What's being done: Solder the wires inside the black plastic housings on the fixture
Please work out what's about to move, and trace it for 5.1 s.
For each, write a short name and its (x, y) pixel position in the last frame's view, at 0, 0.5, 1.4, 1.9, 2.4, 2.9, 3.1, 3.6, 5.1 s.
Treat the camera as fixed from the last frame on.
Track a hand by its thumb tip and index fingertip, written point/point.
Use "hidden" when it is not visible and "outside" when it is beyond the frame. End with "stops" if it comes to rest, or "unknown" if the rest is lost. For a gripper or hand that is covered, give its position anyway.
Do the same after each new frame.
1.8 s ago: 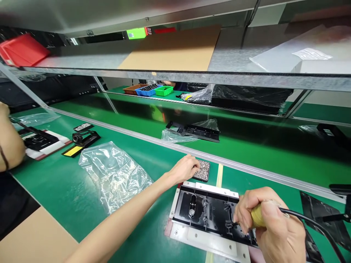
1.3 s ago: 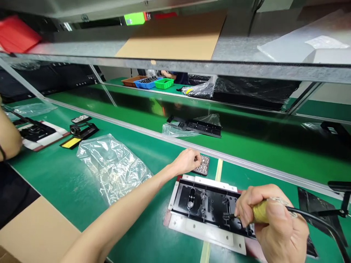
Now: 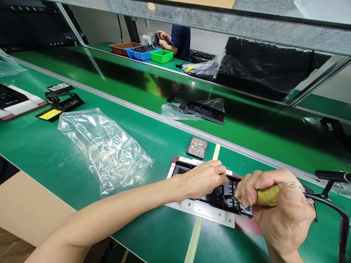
yellow-handled soldering iron: (265, 197) (266, 196) (267, 196) (255, 198) (254, 199) (255, 199) (255, 199) (256, 199) (253, 197)
left hand: (216, 180)/(222, 185) (219, 183)/(223, 183) (198, 169)/(203, 168) (185, 155)/(188, 154) (189, 143)/(192, 146) (189, 145)/(188, 149) (191, 144)/(189, 148) (197, 185)/(196, 188) (190, 147)/(190, 150)
right hand: (284, 183)/(262, 188) (285, 183)/(263, 188) (279, 175)/(264, 183) (271, 178)/(263, 197) (269, 180)/(263, 203) (269, 177)/(266, 204) (270, 177)/(266, 203) (275, 173)/(266, 198) (271, 175)/(262, 197)

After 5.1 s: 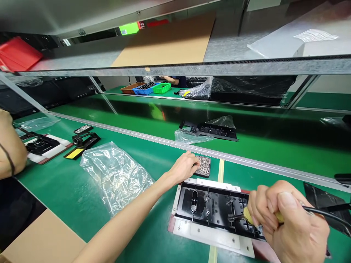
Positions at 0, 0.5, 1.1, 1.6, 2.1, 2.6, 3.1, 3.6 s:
left hand: (197, 164)/(197, 168) (197, 165)/(199, 169) (207, 194)/(208, 198) (205, 193)/(209, 199) (209, 195)/(211, 199) (207, 207)/(209, 201) (205, 202)/(209, 195) (205, 223)/(210, 217)

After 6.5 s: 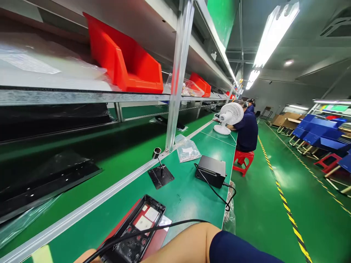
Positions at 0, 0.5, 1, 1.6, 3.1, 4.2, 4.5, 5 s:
yellow-handled soldering iron: hidden outside (119, 259) (119, 252) (118, 252) (116, 253) (111, 259) (114, 255)

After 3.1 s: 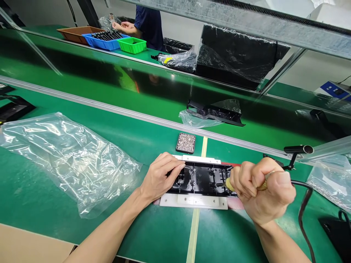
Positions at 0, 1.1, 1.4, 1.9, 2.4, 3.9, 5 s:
left hand: (181, 166)/(185, 167) (182, 166)/(186, 167) (182, 165)/(186, 167) (183, 166)/(187, 167) (183, 166)/(188, 166) (186, 167)/(189, 165) (190, 172)/(191, 166)
right hand: (276, 168)/(257, 187) (276, 168)/(256, 187) (282, 168)/(257, 188) (284, 167)/(259, 187) (287, 169)/(259, 187) (286, 169)/(262, 188) (283, 168)/(259, 187)

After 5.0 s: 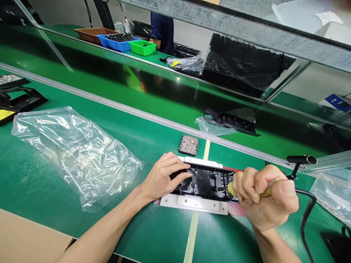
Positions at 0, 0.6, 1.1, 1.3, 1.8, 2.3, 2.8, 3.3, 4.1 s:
right hand: (287, 176)/(261, 194) (285, 177)/(260, 195) (286, 176)/(263, 196) (286, 175)/(262, 194) (290, 177)/(263, 195) (281, 178)/(257, 195) (275, 179)/(256, 197) (280, 180)/(257, 195) (284, 178)/(259, 196)

